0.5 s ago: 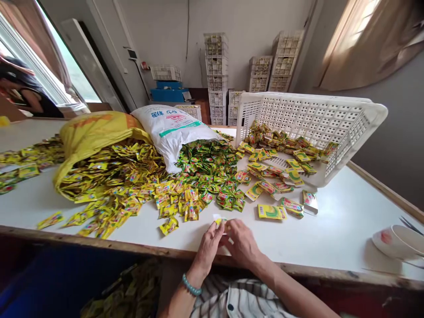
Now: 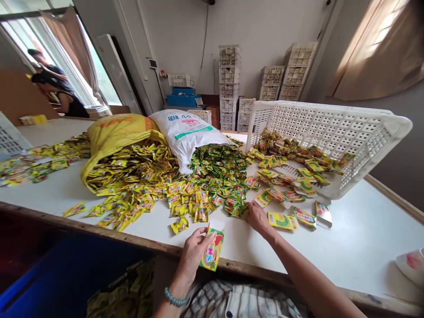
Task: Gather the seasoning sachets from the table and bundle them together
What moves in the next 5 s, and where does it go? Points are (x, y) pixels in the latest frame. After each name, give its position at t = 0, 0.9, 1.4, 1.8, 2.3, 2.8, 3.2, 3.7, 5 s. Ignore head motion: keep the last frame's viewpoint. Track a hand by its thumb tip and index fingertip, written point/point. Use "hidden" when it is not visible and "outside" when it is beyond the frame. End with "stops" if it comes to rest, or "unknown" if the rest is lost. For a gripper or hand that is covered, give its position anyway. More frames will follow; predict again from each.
yellow-green small carton: (212, 250) (186, 271) (197, 249) (225, 233) (226, 243) (222, 238) (225, 239) (226, 241) hidden
yellow-green small carton: (282, 221) (282, 221) (282, 221) (282, 221) (282, 221) (282, 221) (282, 221) (282, 221) (263, 222)
green sachet: (244, 211) (196, 243) (203, 228) hidden hidden hidden hidden hidden hidden
yellow sachet: hidden (199, 216) (213, 216) (231, 212) hidden hidden hidden hidden hidden
left hand: (216, 233)/(213, 231) (189, 251)/(193, 247) (197, 234)/(200, 234) (229, 221)/(229, 218) (226, 232)/(228, 225) (218, 233)/(218, 223) (222, 233)/(223, 227) (225, 231)/(217, 224) (196, 241)/(192, 237)
right hand: (246, 214)/(245, 208) (201, 213)/(201, 215) (212, 214)/(217, 216) (233, 215)/(232, 211) (225, 227)/(219, 222) (228, 228)/(229, 228) (227, 222)/(227, 224) (224, 223)/(226, 229) (260, 225)/(258, 212)

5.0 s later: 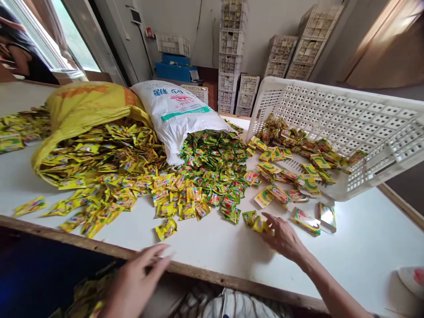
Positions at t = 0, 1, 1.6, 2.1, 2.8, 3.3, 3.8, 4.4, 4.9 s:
yellow-green small carton: (263, 226) (166, 246) (220, 244) (226, 242) (230, 248) (229, 249) (230, 250) (225, 250) (226, 253)
green sachet: (250, 217) (250, 217) (249, 218) (245, 219) (245, 232) (241, 236) hidden hidden hidden
yellow sachet: (166, 230) (194, 233) (259, 217) (257, 217) (242, 222) (237, 228) (234, 232) hidden hidden
left hand: (184, 258)/(180, 249) (169, 238)/(156, 228) (222, 244)/(214, 229) (231, 241)/(228, 231) (233, 241)/(232, 235) (236, 241)/(235, 233) (235, 241)/(233, 233) (223, 243)/(212, 230) (225, 243)/(219, 237)
right hand: (261, 233)/(259, 216) (195, 239)/(193, 233) (256, 218)/(262, 224) (253, 218)/(257, 219) (244, 227)/(252, 223) (242, 235)/(242, 232) (236, 228)/(231, 233) (232, 234)/(230, 228) (229, 234)/(224, 230)

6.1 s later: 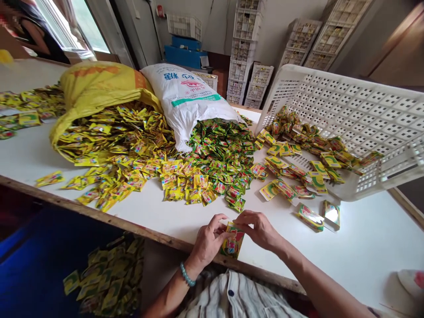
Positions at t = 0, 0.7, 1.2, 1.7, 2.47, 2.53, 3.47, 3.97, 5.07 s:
yellow-green small carton: hidden hidden hidden (286, 188) (286, 188) (286, 188) (261, 209) (245, 222) (237, 237)
yellow sachet: hidden hidden hidden (193, 196) (202, 205) (206, 208) hidden hidden hidden
green sachet: hidden hidden hidden (234, 199) (232, 201) (229, 206) (233, 203) hidden (237, 213)
left hand: (231, 232)/(227, 220) (228, 233)/(230, 220) (231, 231)/(235, 223) (146, 224)/(148, 224) (206, 199)/(206, 199) (208, 201)/(208, 203) (237, 219)/(231, 216) (234, 225)/(242, 210) (243, 233)/(240, 223)
right hand: (233, 223)/(230, 225) (233, 227)/(228, 228) (236, 230)/(230, 224) (236, 188)/(239, 194) (226, 196)/(229, 194) (223, 200)/(227, 197) unknown

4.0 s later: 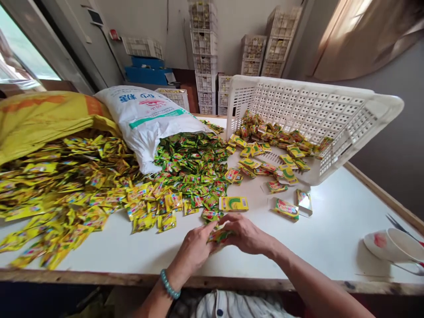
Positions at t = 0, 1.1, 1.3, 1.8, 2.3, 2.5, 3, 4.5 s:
yellow-green small carton: (220, 235) (213, 254) (211, 258) (206, 258) (200, 256) (197, 259) (199, 260) hidden
green sachet: hidden (216, 225) (214, 229) (210, 231) hidden hidden hidden hidden
left hand: (212, 240)/(219, 222) (219, 248)/(218, 236) (217, 251)/(217, 238) (211, 249)/(212, 238) (204, 245)/(196, 232) (200, 248)/(194, 237) (201, 246)/(191, 238) (153, 261)/(152, 255)
right hand: (223, 240)/(222, 236) (215, 234)/(216, 228) (215, 232)/(213, 233) (213, 232)/(205, 232) (208, 230)/(203, 227) (203, 241)/(204, 243) (202, 240)/(201, 242) (228, 212)/(229, 206)

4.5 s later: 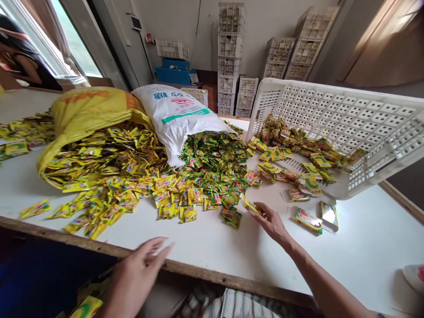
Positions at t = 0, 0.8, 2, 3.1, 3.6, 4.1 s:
yellow-green small carton: (252, 208) (195, 240) (187, 249) (198, 254) (194, 251) (195, 258)
green sachet: (231, 216) (211, 216) (197, 224) hidden hidden hidden
yellow sachet: hidden hidden (212, 212) (199, 235) hidden hidden
left hand: (181, 246)/(178, 241) (196, 231)/(197, 224) (187, 235)/(190, 231) (202, 242)/(202, 230) (198, 237)/(194, 223) (195, 239)/(189, 232)
right hand: (250, 213)/(248, 207) (213, 212)/(212, 211) (216, 209)/(212, 209) (204, 232)/(200, 224) (201, 233)/(203, 241) (200, 236)/(196, 234)

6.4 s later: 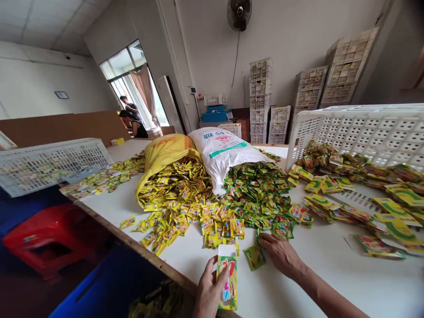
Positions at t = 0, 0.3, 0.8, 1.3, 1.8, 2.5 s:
yellow-green small carton: (227, 279) (229, 289) (222, 317) (208, 303) (214, 306) (217, 307)
green sachet: (254, 257) (255, 251) (242, 281) (222, 275) hidden hidden
yellow sachet: hidden (230, 244) (230, 244) (230, 249) (230, 264) (236, 275)
left hand: (229, 262)/(223, 257) (234, 277)/(230, 264) (234, 299)/(236, 286) (216, 286)/(217, 276) (226, 287)/(229, 279) (232, 291)/(233, 277)
right hand: (271, 244)/(257, 240) (259, 239)/(259, 237) (233, 286)/(235, 286) (232, 253)/(230, 239) (229, 275)/(238, 262) (231, 276)/(235, 282)

